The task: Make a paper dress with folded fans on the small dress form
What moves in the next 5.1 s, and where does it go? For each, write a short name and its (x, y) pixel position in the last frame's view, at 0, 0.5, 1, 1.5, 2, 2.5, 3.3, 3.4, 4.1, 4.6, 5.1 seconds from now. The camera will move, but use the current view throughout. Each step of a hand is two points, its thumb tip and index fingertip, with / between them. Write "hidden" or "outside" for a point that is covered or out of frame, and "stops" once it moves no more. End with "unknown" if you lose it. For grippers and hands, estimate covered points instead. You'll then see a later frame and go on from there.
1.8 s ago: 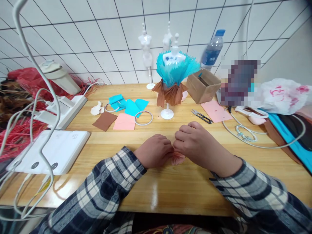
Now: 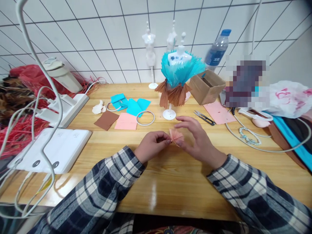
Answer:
pink pleated paper fan: (175, 137) (173, 142) (173, 129) (179, 154) (180, 159) (172, 150) (171, 141) (172, 142) (177, 143) (176, 144) (169, 134)
left hand: (172, 141)/(171, 143) (169, 144)/(172, 145) (172, 136)/(171, 137) (171, 151)/(174, 152) (173, 158)/(175, 160) (169, 150)/(169, 154) (173, 145)/(171, 147) (172, 145)/(171, 147) (174, 143)/(172, 144) (169, 144)/(170, 144) (173, 135)/(173, 137)
right hand: (177, 141)/(174, 128) (176, 140)/(174, 140) (179, 136)/(177, 136) (176, 149)/(176, 148) (177, 154)/(177, 156) (175, 153)/(174, 153) (173, 144)/(172, 145) (175, 145)/(173, 146) (173, 138)/(174, 138) (173, 141)/(176, 143) (173, 135)/(176, 134)

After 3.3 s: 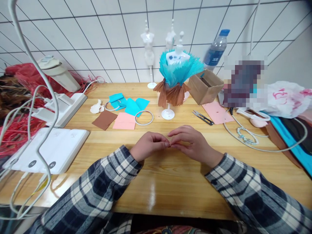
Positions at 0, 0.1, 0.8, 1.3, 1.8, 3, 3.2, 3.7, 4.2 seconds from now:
pink pleated paper fan: (169, 141) (170, 142) (176, 143) (174, 144) (167, 134) (170, 133) stops
left hand: (171, 145)/(170, 147) (170, 145)/(170, 146) (172, 143)/(171, 144) (168, 144)/(169, 144) (171, 135)/(171, 137) (172, 135)/(168, 138) (170, 134)/(168, 138) (174, 138)/(171, 140) (174, 138)/(174, 140)
right hand: (171, 144)/(171, 145) (173, 145)/(171, 146) (172, 138)/(173, 138) (171, 141)/(174, 143) (172, 135)/(175, 134) (171, 137)/(170, 137) (172, 135)/(170, 139) (173, 137)/(174, 139) (172, 137)/(174, 138)

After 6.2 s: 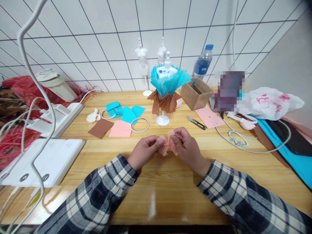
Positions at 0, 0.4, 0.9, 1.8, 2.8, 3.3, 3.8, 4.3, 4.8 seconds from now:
pink pleated paper fan: (168, 144) (168, 150) (168, 145) (168, 142) (174, 136) stops
folded pink paper sheet: (120, 129) (120, 129) (120, 129) (120, 129) (120, 129) (117, 125) (112, 121) (162, 156) (156, 151)
left hand: (166, 141)/(165, 147) (167, 144)/(165, 148) (168, 146)/(165, 142) (157, 135)/(156, 131) (109, 123)/(107, 124) unknown
right hand: (173, 136)/(173, 138) (166, 144)/(167, 143) (167, 140)/(169, 135) (166, 145)/(167, 134) (177, 135)/(177, 126) (188, 125)/(186, 119) (174, 137)/(173, 127) (169, 148)/(167, 128) (161, 157)/(164, 153)

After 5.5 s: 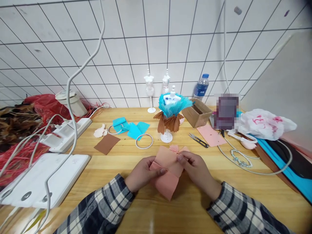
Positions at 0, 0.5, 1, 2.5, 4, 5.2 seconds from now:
folded pink paper sheet: (167, 170) (156, 163) (123, 152) (125, 156) stops
turquoise paper strip: (132, 129) (132, 129) (132, 129) (122, 135) (132, 150) (134, 154)
left hand: (167, 171)/(167, 165) (150, 154)/(151, 148) (114, 137)/(115, 141) (125, 138)/(123, 134) (163, 186)/(159, 175) (163, 166)/(160, 164)
right hand: (177, 156)/(179, 167) (181, 179)/(174, 182) (187, 153)/(182, 161) (183, 151)/(182, 154) (168, 183)/(168, 185) (204, 141)/(201, 140)

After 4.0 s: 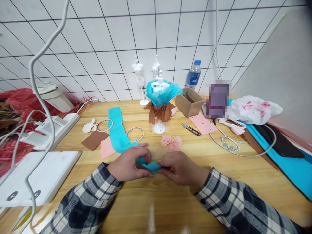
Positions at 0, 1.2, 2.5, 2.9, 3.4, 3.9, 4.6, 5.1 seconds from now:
black thread snips: (191, 129) (192, 129) (160, 154) stops
left hand: (154, 175)/(150, 165) (154, 156)/(152, 155) (156, 154)/(154, 157) (156, 154)/(155, 156) (156, 155)/(154, 158) (154, 151)/(151, 157) (157, 154)/(156, 158) (157, 154)/(157, 157)
right hand: (159, 172)/(160, 173) (195, 130)/(193, 129) (159, 157)/(162, 163) stops

